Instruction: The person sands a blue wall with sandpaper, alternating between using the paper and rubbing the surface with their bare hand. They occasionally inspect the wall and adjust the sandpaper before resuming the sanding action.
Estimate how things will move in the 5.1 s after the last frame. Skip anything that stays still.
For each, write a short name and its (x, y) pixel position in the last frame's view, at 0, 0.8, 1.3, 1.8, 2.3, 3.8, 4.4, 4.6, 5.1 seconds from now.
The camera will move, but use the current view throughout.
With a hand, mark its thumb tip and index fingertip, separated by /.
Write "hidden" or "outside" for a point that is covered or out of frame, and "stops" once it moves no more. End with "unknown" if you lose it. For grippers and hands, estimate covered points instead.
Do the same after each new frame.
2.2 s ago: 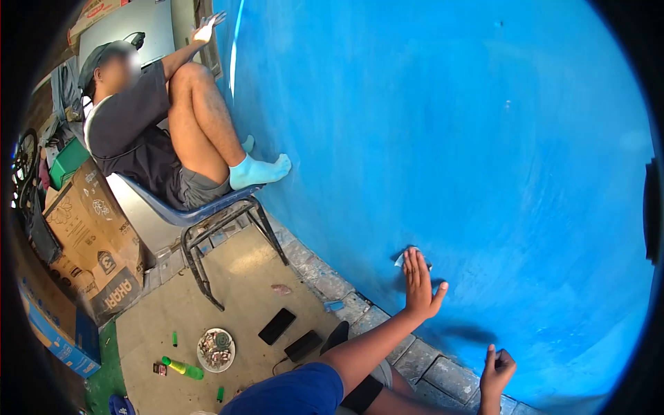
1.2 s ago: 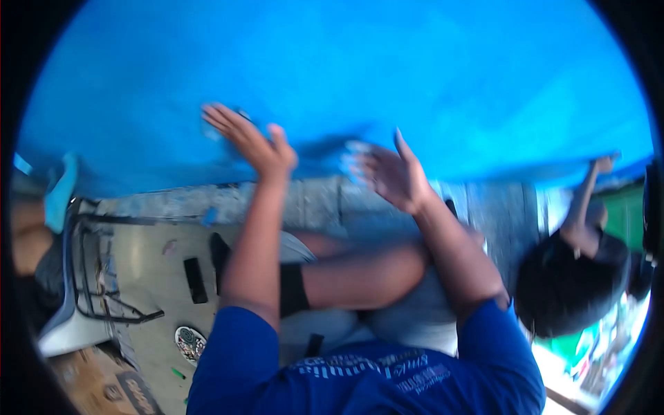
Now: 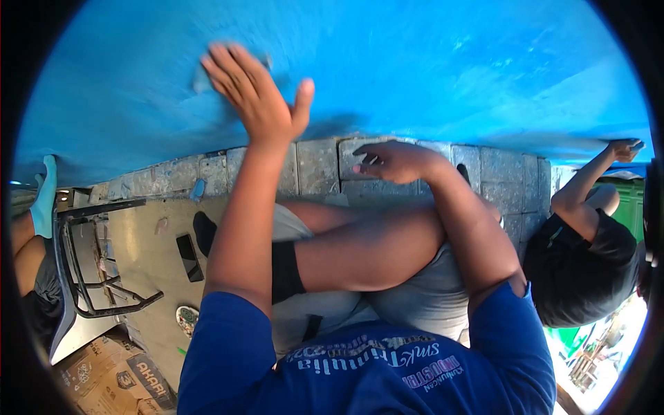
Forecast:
small folded sandpaper piece: (228, 71) (240, 96) (238, 97) (237, 99) hidden (236, 99) (236, 99) (235, 98) (245, 97)
left hand: (315, 82)/(231, 44) (304, 96)/(237, 83) stops
right hand: (355, 170)/(361, 152) (350, 172)/(356, 153) (355, 173)/(364, 155) (354, 168)/(360, 153) (366, 170)/(374, 145) (351, 167)/(352, 156) (343, 171)/(342, 150) (342, 200)/(340, 170) (341, 188)/(346, 172)

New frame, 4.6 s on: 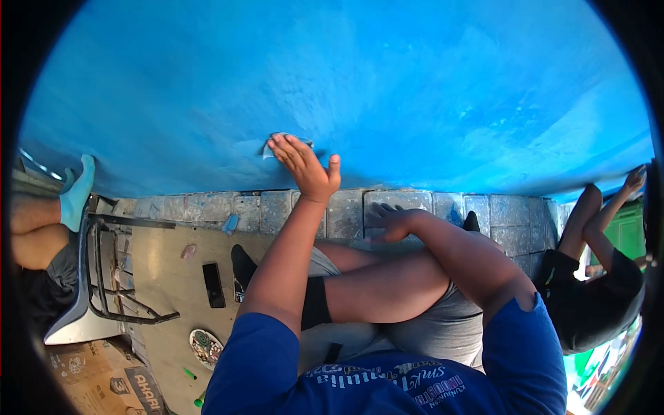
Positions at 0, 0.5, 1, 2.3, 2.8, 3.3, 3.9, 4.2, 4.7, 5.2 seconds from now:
small folded sandpaper piece: (284, 146) (290, 146) (279, 137) (283, 134) (280, 136) (241, 121) (279, 132) (233, 122) (243, 126) (257, 128)
left hand: (334, 152)/(284, 133) (343, 156)/(297, 134) (337, 147)/(287, 119) (342, 143)/(289, 120) (335, 146)/(280, 119) (305, 125)/(236, 106) (332, 142)/(272, 118) (295, 124)/(228, 103) (301, 129)/(238, 111) (305, 125)/(237, 110)
right hand: (366, 243)/(365, 217) (366, 232)/(370, 219) (384, 224)/(392, 202) (386, 229)/(383, 205) (387, 216)/(388, 193) (376, 231)/(377, 210) (376, 246)/(375, 222) (444, 154)/(374, 168) (455, 156)/(404, 151) (496, 290)/(511, 275)

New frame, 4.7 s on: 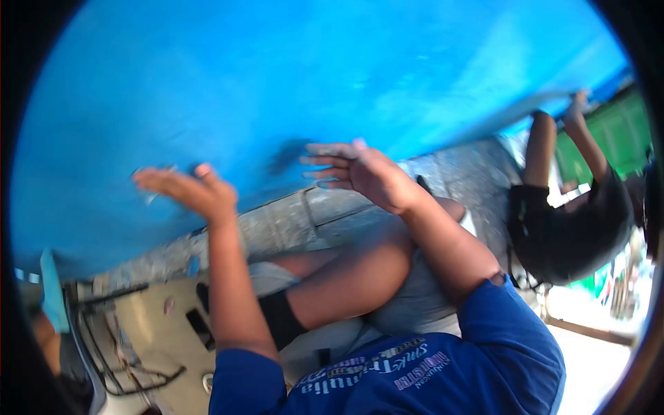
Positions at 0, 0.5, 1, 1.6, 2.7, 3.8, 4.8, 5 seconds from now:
small folded sandpaper piece: (153, 183) (164, 180) (165, 182) (171, 183) hidden hidden (163, 181) (163, 181)
right hand: (360, 134)/(312, 146) (473, 241)/(483, 223) (482, 328)/(491, 325) (470, 300)/(477, 279) (466, 306)/(470, 285) (468, 281)/(469, 273) (463, 265)/(468, 256) (464, 263)/(471, 252)

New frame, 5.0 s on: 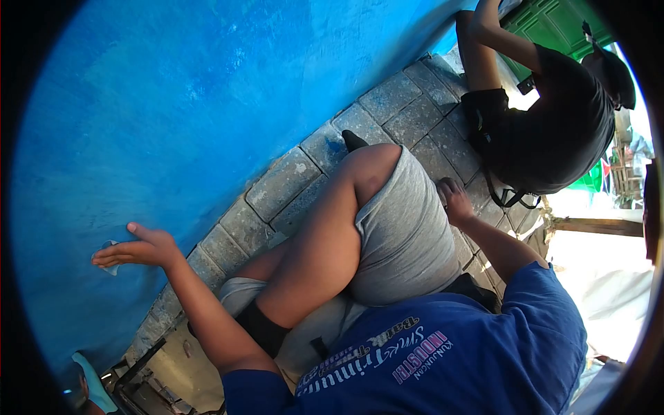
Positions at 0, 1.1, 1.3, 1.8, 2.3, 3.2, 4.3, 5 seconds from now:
small folded sandpaper piece: (108, 258) (111, 257) (112, 257) (113, 256) (114, 256) (130, 249) (121, 254) (120, 257)
right hand: (435, 200)/(439, 185) (423, 208)/(438, 172) (436, 170)/(433, 163) (451, 145)/(428, 149) (412, 92)/(405, 89) (235, 229)/(237, 217) (239, 229)/(248, 217) (245, 235)/(248, 219)

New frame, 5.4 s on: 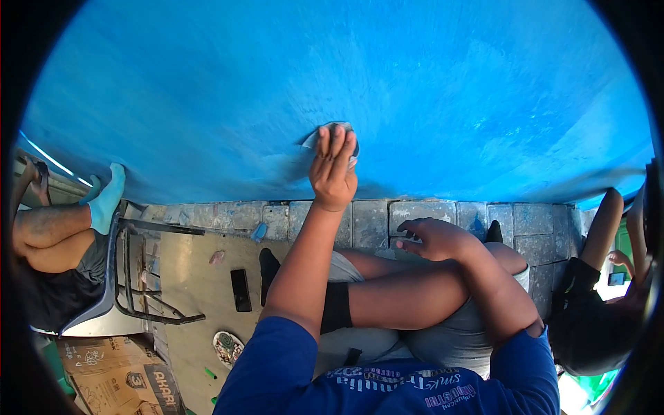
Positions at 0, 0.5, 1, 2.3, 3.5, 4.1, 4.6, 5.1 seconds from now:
small folded sandpaper piece: (331, 141) (283, 136) (245, 131) (313, 143) (313, 143) hidden hidden (313, 144)
left hand: (348, 154)/(344, 129) (322, 151)/(289, 118) (309, 135)/(251, 117) (371, 159)/(310, 127) (367, 157)/(311, 128) unknown
right hand: (399, 245)/(404, 232) (398, 244)/(406, 231) (397, 246)/(405, 233) (425, 181)/(427, 179) (466, 166)/(431, 195) (465, 163)/(416, 182) (465, 163)/(414, 183) (416, 216)/(415, 194)

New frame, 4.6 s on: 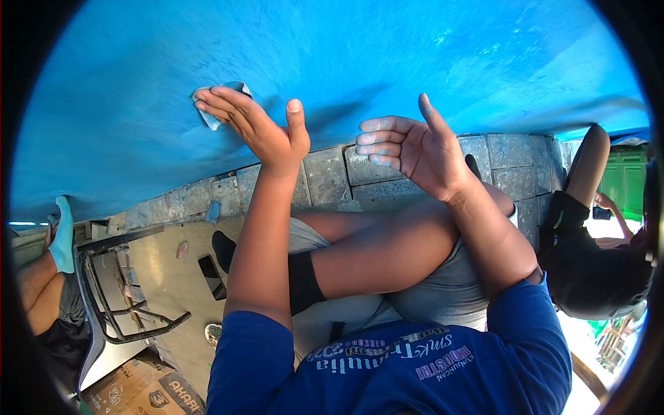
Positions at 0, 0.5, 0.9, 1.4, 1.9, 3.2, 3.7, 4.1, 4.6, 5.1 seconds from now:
small folded sandpaper piece: hidden (221, 106) (221, 105) (221, 105) (222, 105) (229, 98) (180, 127) (185, 135) (173, 111) (95, 135)
right hand: (426, 91)/(363, 125) (372, 165)/(367, 137) (373, 162)/(363, 139) (376, 148)/(366, 133) (365, 139)/(365, 143) (357, 192)/(367, 183) (361, 192)/(368, 179) (361, 196)/(367, 179) (343, 202)/(344, 185) (334, 196)/(334, 176)

